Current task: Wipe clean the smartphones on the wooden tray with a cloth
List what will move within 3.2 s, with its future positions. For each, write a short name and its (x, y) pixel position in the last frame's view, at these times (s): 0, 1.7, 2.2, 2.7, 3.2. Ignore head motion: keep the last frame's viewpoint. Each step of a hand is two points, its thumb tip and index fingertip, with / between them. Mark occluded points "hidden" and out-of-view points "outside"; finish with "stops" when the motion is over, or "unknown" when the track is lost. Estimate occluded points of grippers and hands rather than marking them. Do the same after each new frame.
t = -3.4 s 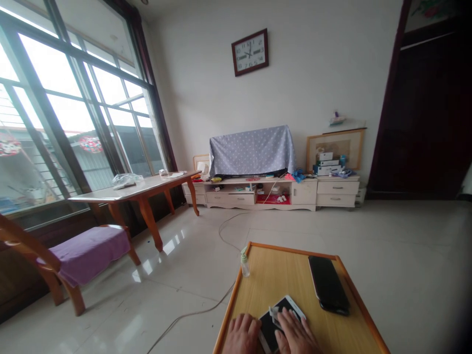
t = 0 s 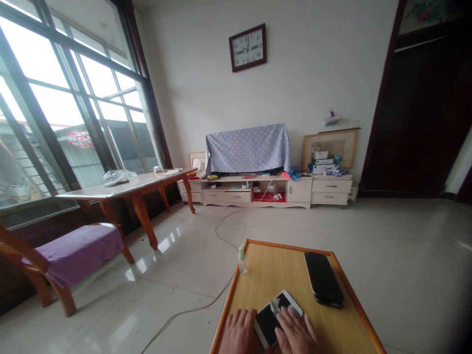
small white wiping cloth: hidden (268, 295) (270, 293) (281, 292) (284, 297)

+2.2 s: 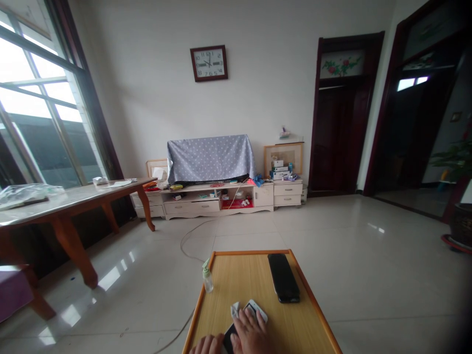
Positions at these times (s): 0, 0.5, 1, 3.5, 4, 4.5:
white smartphone: hidden (239, 336) (240, 335) outside outside (248, 341)
small white wiping cloth: (237, 310) (247, 306) (250, 311) hidden outside outside
right hand: (231, 336)/(231, 318) (241, 333)/(239, 313) (248, 339)/(245, 320) unknown

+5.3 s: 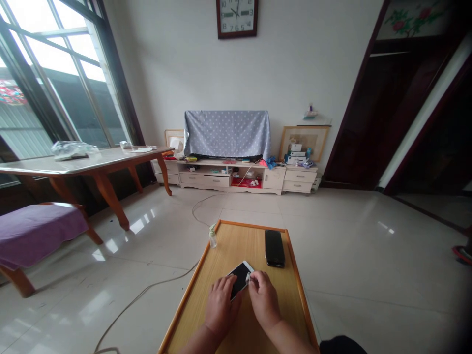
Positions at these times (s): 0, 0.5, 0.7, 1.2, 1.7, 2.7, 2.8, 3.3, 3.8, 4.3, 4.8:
small white wiping cloth: (250, 278) (231, 281) (231, 281) (236, 280) (236, 279) (231, 274) (239, 263) (238, 260) (235, 262) (246, 269) (243, 272)
left hand: (240, 294)/(239, 281) (226, 296)/(227, 277) (224, 297)/(226, 277) (226, 299)/(228, 279) (226, 299)/(227, 280) (223, 297)/(226, 280) (226, 297)/(227, 281) (228, 298)/(227, 282) (228, 293)/(226, 279) stops
right hand: (253, 281)/(249, 280) (232, 298)/(227, 283) (228, 302)/(227, 285) (229, 302)/(231, 285) (230, 298)/(232, 284) (227, 291)/(228, 278) (232, 278)/(235, 267) (233, 273)/(236, 263) (230, 276)/(230, 262) (244, 287)/(243, 273) (245, 292)/(238, 279)

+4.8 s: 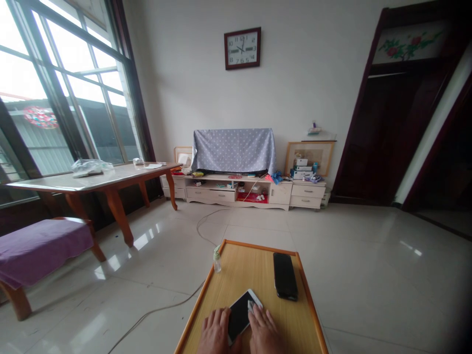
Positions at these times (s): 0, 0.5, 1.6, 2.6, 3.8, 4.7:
small white wiping cloth: (251, 306) (239, 316) (245, 303) (245, 295) (231, 298) (246, 298)
right hand: (254, 333)/(245, 315) (246, 341)/(236, 323) (249, 331)/(240, 311) (239, 312)/(239, 299) (232, 314)/(228, 304) (243, 320)/(243, 305)

